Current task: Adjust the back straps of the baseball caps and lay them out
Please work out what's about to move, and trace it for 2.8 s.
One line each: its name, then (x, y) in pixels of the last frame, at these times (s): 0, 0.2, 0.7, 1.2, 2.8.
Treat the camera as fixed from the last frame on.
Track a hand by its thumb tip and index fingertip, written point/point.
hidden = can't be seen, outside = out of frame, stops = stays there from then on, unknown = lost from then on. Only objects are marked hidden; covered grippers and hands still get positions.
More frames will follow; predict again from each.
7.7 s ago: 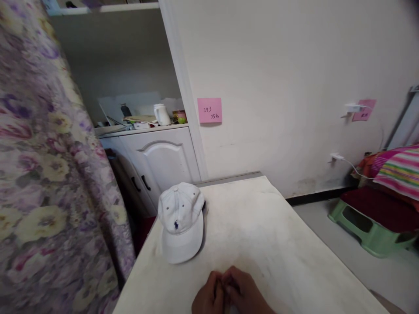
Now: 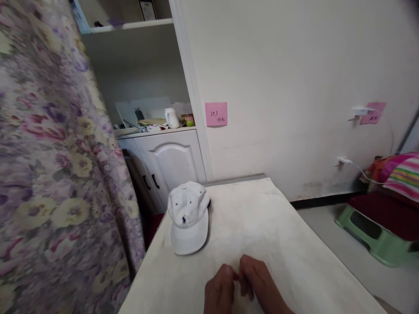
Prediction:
right hand: (242, 257)/(243, 284) (259, 223)/(253, 258) (268, 212)/(259, 247) (241, 235)/(239, 247) (208, 239)/(206, 241)

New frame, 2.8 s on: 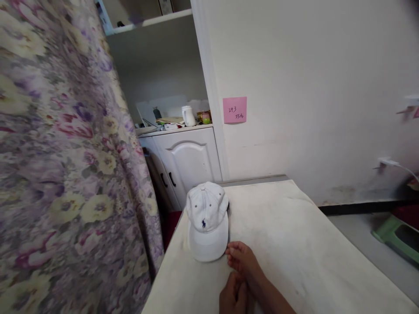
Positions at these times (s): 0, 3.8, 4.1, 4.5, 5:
pale baseball cap with polo player logo: (208, 220) outside outside (290, 280) (277, 270)
right hand: (228, 243)/(226, 245) outside outside (291, 251)/(286, 247) (303, 306)/(297, 291)

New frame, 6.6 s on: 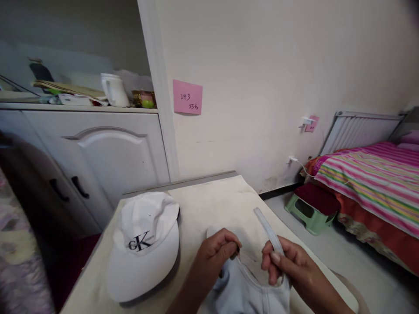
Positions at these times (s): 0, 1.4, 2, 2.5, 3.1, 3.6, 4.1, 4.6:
pale baseball cap with polo player logo: (245, 281) (241, 286) (250, 293) (244, 292) (246, 290) (244, 288) (240, 284) (243, 277)
left hand: (236, 243)/(240, 250) (238, 272)/(252, 264) (247, 278)/(254, 283) (241, 266)/(249, 266) (241, 260)/(247, 258) (241, 263)/(244, 269) (238, 253)/(243, 252) (238, 252)/(241, 248)
right hand: (268, 251)/(262, 256) (241, 271)/(249, 272) (251, 261)/(256, 272) (245, 271)/(252, 275) (242, 268)/(251, 273) (243, 269)/(242, 266) (246, 266)/(238, 256) (258, 237)/(252, 245)

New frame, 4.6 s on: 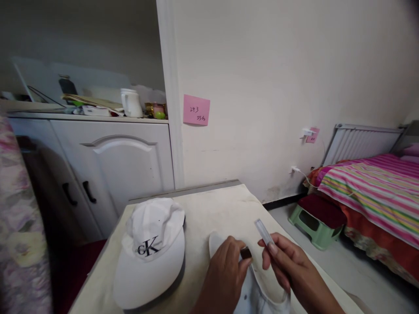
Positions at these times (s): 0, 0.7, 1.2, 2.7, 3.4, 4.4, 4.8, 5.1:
pale baseball cap with polo player logo: (252, 283) (253, 281) (252, 279) (251, 283) (253, 286) (256, 293) (254, 291) (253, 289)
left hand: (246, 258)/(249, 254) (245, 261)/(249, 256) (250, 259)/(248, 252) (255, 266)/(251, 260) (257, 268)/(254, 266) (260, 278)/(256, 278) (259, 274)/(254, 274) (255, 266)/(253, 267)
right hand: (266, 243)/(260, 251) (259, 246)/(258, 262) (258, 246)/(259, 262) (260, 253)/(266, 267) (258, 257)/(260, 273) (261, 269)/(265, 279) (257, 264)/(261, 273) (256, 258)/(260, 269)

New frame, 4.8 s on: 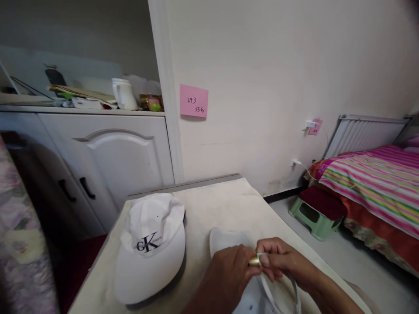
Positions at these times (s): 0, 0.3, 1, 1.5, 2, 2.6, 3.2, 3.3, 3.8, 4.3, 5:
pale baseball cap with polo player logo: (256, 287) (255, 285) (254, 283) (254, 282) (248, 281) (248, 283) outside outside outside outside outside
left hand: (261, 270)/(256, 270) (257, 262)/(254, 262) (247, 262)/(252, 265) (251, 262)/(254, 266) (245, 257)/(250, 264) (242, 277)/(246, 278) outside outside outside outside outside
right hand: (259, 260)/(263, 269) (258, 254)/(262, 265) (256, 257)/(262, 266) (255, 255)/(258, 261) (254, 252)/(258, 260) (283, 258)/(281, 270) outside outside outside outside outside

